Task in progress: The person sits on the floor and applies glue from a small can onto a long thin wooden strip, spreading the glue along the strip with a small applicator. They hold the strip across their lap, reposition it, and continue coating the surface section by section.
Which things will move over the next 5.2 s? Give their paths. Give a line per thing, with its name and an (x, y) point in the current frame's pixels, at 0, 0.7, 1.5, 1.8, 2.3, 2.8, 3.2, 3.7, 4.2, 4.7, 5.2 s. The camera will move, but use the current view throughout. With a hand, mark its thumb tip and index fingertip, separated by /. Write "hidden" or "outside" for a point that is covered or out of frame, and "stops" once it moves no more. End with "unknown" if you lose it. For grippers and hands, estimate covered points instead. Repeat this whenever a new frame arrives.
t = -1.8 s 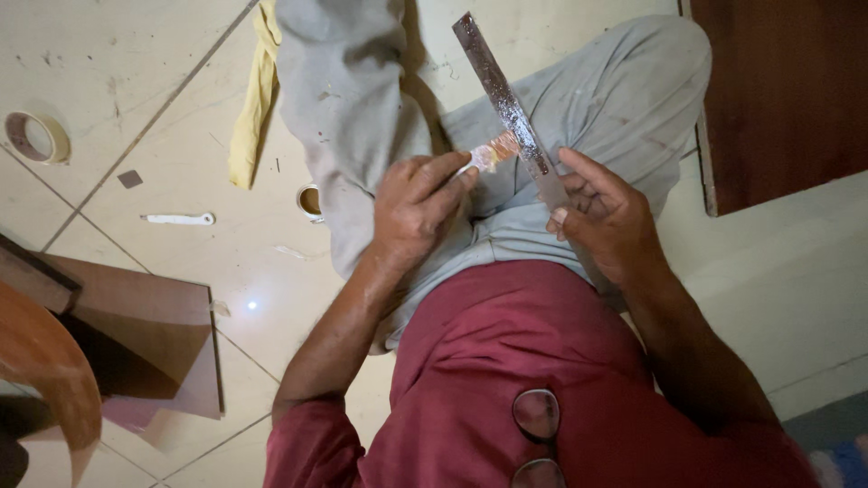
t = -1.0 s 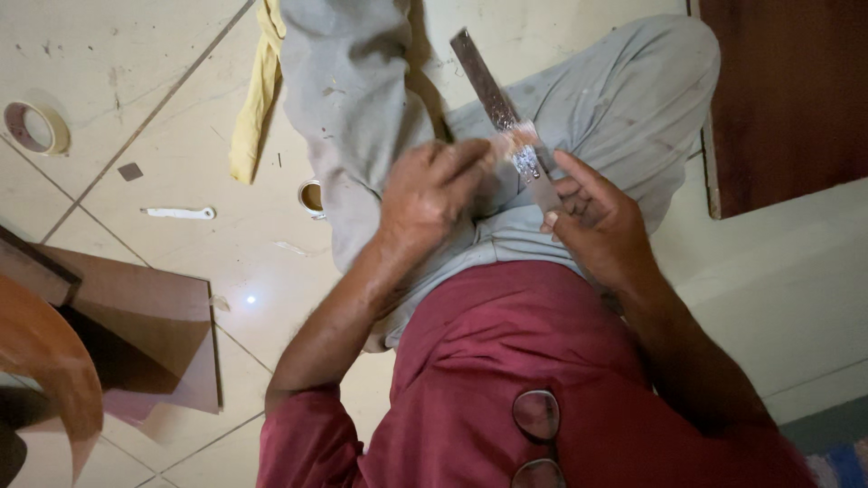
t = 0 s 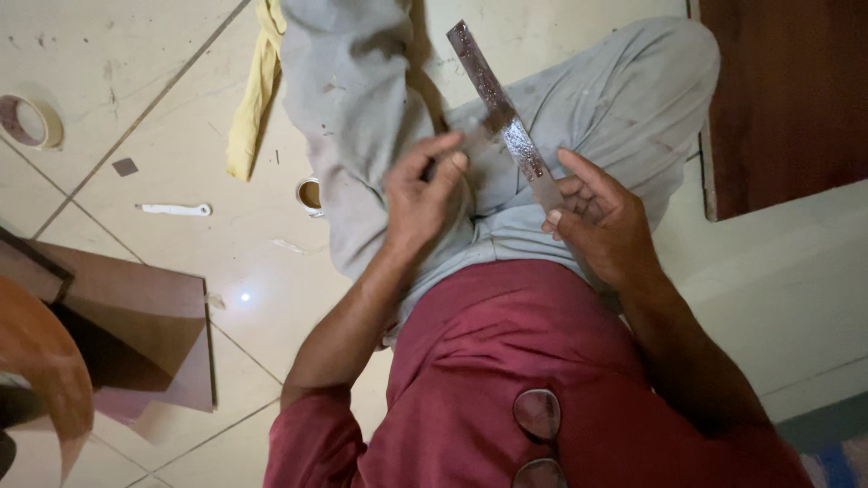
long thin brown wooden strip: (529, 160) (433, 151) (475, 127) (475, 123) (445, 148) (409, 169) (402, 167) (383, 177) (383, 185) (378, 187) (376, 186)
small flat glue applicator: (472, 137) (248, 180) (300, 198) (310, 191) (304, 207) (299, 216) (306, 213) (312, 206) (302, 210) (326, 195) (314, 192)
left hand: (465, 166)/(461, 146) (254, 204)/(241, 194) (298, 204)/(292, 196) (311, 196)/(308, 190) (301, 215)/(294, 208) (305, 227)/(292, 215) (311, 226)/(303, 218) (312, 223)/(310, 216) (302, 230)/(301, 221) (329, 220)/(321, 213) (329, 220)/(318, 205)
right hand: (555, 215)/(563, 153) (482, 180)/(465, 124) (540, 193)/(526, 158) (547, 196)/(531, 162) (515, 201)/(496, 167) (478, 210)/(445, 170) (457, 205)/(433, 164) (418, 204)/(395, 165) (403, 204)/(382, 167) (406, 207)/(376, 155) (421, 209)/(378, 151)

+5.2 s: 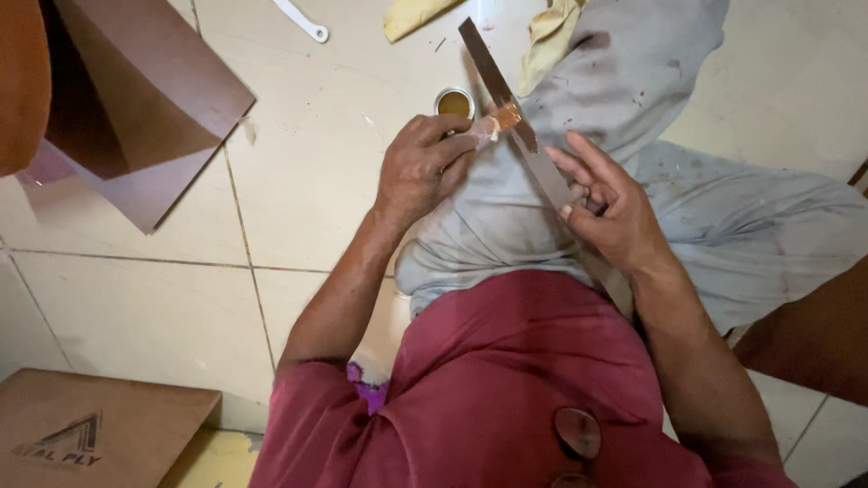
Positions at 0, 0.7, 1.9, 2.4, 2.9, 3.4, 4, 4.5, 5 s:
long thin brown wooden strip: (541, 163) (567, 160) (599, 164) (603, 170) (611, 163) (613, 159) (604, 161) (606, 170) (609, 169)
small flat glue applicator: (488, 126) (527, 149) (537, 142) (548, 158) (566, 190) (562, 159) (563, 130) (591, 187) (604, 209)
left hand: (475, 158)/(485, 140) (503, 161)/(514, 151) (509, 164)/(529, 148) (515, 181)/(525, 174) (532, 205)/(549, 194) (531, 179)/(553, 167) (544, 153)/(561, 137) (560, 208)/(574, 197) (571, 219)/(591, 206)
right hand: (566, 212)/(573, 136) (610, 256)/(626, 161) (636, 271)/(662, 182) (640, 276)/(666, 187) (644, 273)/(673, 180) (644, 271)/(678, 181) (639, 275)/(674, 184) (631, 267)/(679, 171) (631, 253)/(680, 167)

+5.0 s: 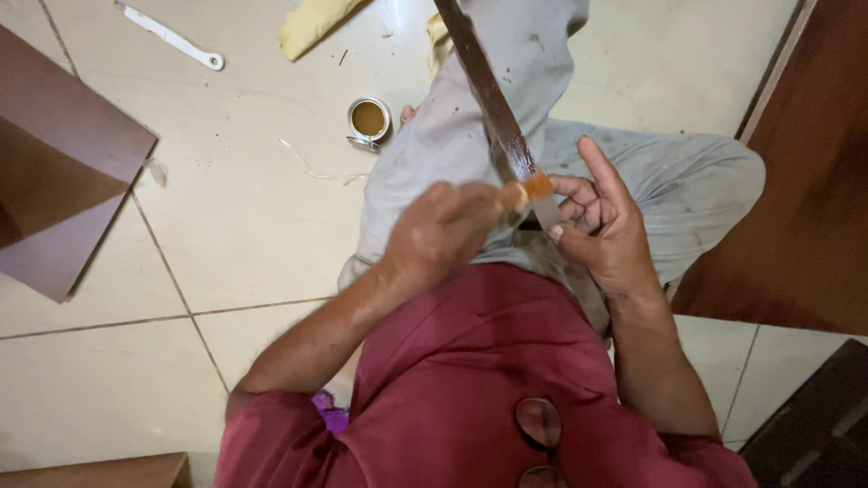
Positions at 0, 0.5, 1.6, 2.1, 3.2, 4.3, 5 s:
long thin brown wooden strip: (519, 155) (516, 165) (511, 168) (516, 170) (486, 152) (452, 142) (448, 142)
small flat glue applicator: (517, 194) (491, 162) (485, 211) (480, 201) (353, 132) (344, 136) (414, 176)
left hand: (490, 208)/(503, 193) (476, 190)/(482, 177) (466, 210)/(474, 203) (462, 197)/(468, 185) (351, 138)/(340, 125) (330, 150)/(344, 145) (410, 186)/(399, 160)
right hand: (554, 231)/(581, 144) (560, 261)/(577, 179) (557, 256)/(582, 177) (561, 256)/(585, 179) (540, 235)/(554, 163) (478, 181)/(482, 118) (477, 181)/(484, 115)

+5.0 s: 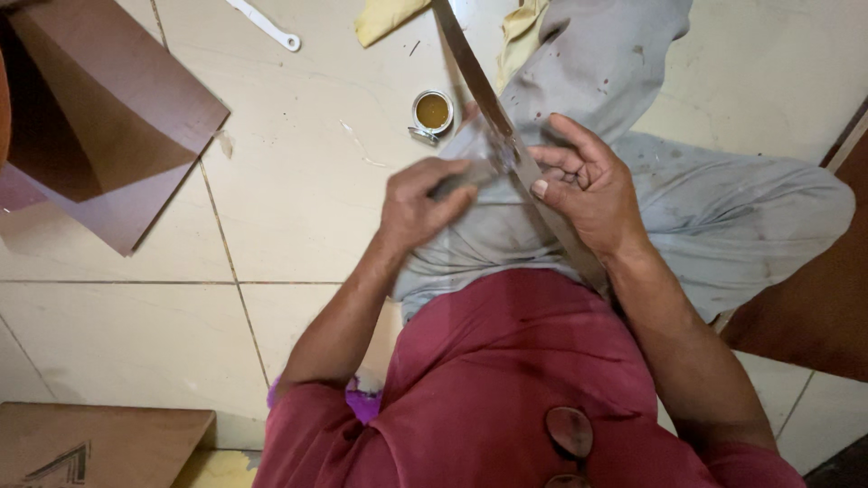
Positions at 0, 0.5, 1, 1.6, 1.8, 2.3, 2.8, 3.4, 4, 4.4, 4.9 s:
long thin brown wooden strip: (514, 144) (517, 147) (531, 142) (537, 141) (538, 139) (537, 140) (537, 142) (539, 147) (534, 148) (525, 165) (534, 153)
small flat glue applicator: (475, 174) (472, 132) (470, 126) (505, 170) (486, 142) (476, 138) (479, 121) (483, 125) (479, 129) (482, 135) (496, 184)
left hand: (470, 183)/(462, 156) (473, 159)/(461, 131) (466, 149)/(453, 123) (490, 177)/(481, 150) (480, 167)/(468, 140) (476, 167)/(465, 140) (477, 149)/(469, 122) (480, 146)/(473, 118) (474, 151)/(462, 124) (482, 162)/(466, 129) (502, 197)/(497, 169)
right hand: (539, 186)/(554, 120) (548, 187)/(564, 122) (561, 184)/(578, 118) (568, 187)/(589, 121) (569, 186)/(592, 120) (571, 190)/(592, 125) (571, 193)/(591, 126) (571, 193)/(590, 129) (569, 200)/(586, 132) (576, 239)/(587, 159) (578, 228)/(605, 145)

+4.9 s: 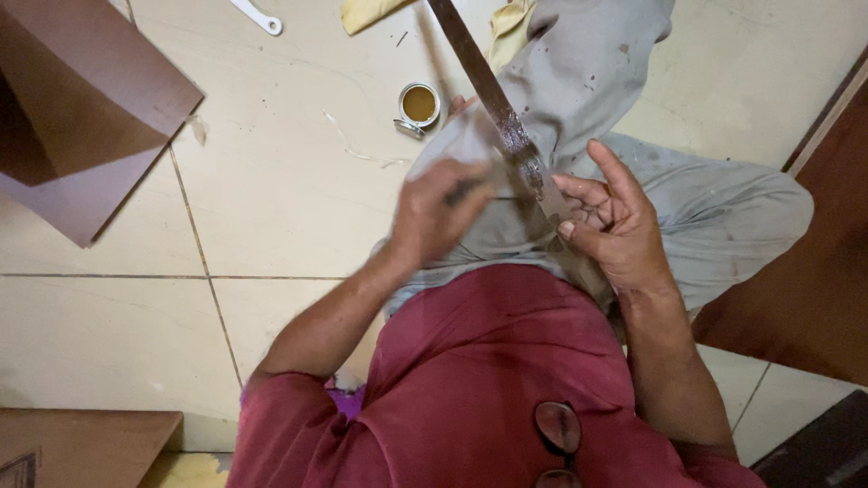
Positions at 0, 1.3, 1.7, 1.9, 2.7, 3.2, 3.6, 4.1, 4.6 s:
long thin brown wooden strip: (522, 152) (532, 141) (525, 188) (537, 156) (467, 116) (477, 107) (572, 119) (569, 125) (529, 128)
small flat glue applicator: (486, 182) (401, 119) (406, 115) (407, 114) (403, 119) (406, 118) (407, 117) (408, 109) (392, 123)
left hand: (491, 195)/(486, 166) (400, 128)/(397, 116) (404, 130)/(400, 112) (404, 128)/(399, 112) (403, 125)/(399, 118) (407, 125)/(401, 116) (407, 123)/(402, 110) (410, 112)/(408, 109) (392, 139)/(380, 119)
right hand: (564, 227)/(591, 146) (558, 211)/(580, 134) (574, 262)/(575, 194) (581, 245)/(582, 182) (476, 142)/(478, 87) (488, 141)/(484, 110) (562, 146)/(593, 96) (557, 164)/(565, 117) (530, 159)/(539, 109)

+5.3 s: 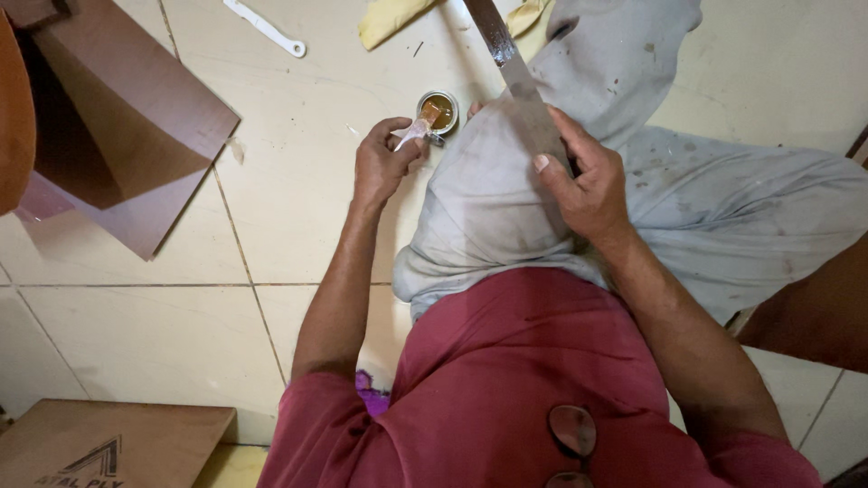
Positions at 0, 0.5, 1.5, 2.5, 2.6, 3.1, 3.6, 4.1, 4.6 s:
long thin brown wooden strip: (542, 133) (540, 134) (539, 134) (538, 133) (538, 134) (537, 131) (531, 134) (525, 133) (518, 136)
small flat glue applicator: (418, 127) (426, 131) (423, 131) (432, 134) (435, 138) (421, 102) (481, 101) (491, 117) (494, 121)
left hand: (420, 141)/(409, 125) (425, 152)/(419, 131) (414, 140)/(424, 146) (423, 138)/(426, 146) (424, 141)/(425, 151) (402, 120)/(419, 120) (463, 131)/(465, 103) (467, 139)/(468, 116) (466, 147)/(469, 122)
right hand: (543, 158)/(550, 108) (540, 159)/(548, 109) (536, 157)/(545, 109) (536, 155)/(543, 109) (536, 156)/(543, 109) (535, 156)/(542, 108) (531, 163)/(538, 116) (524, 167)/(535, 119) (518, 172)/(530, 127)

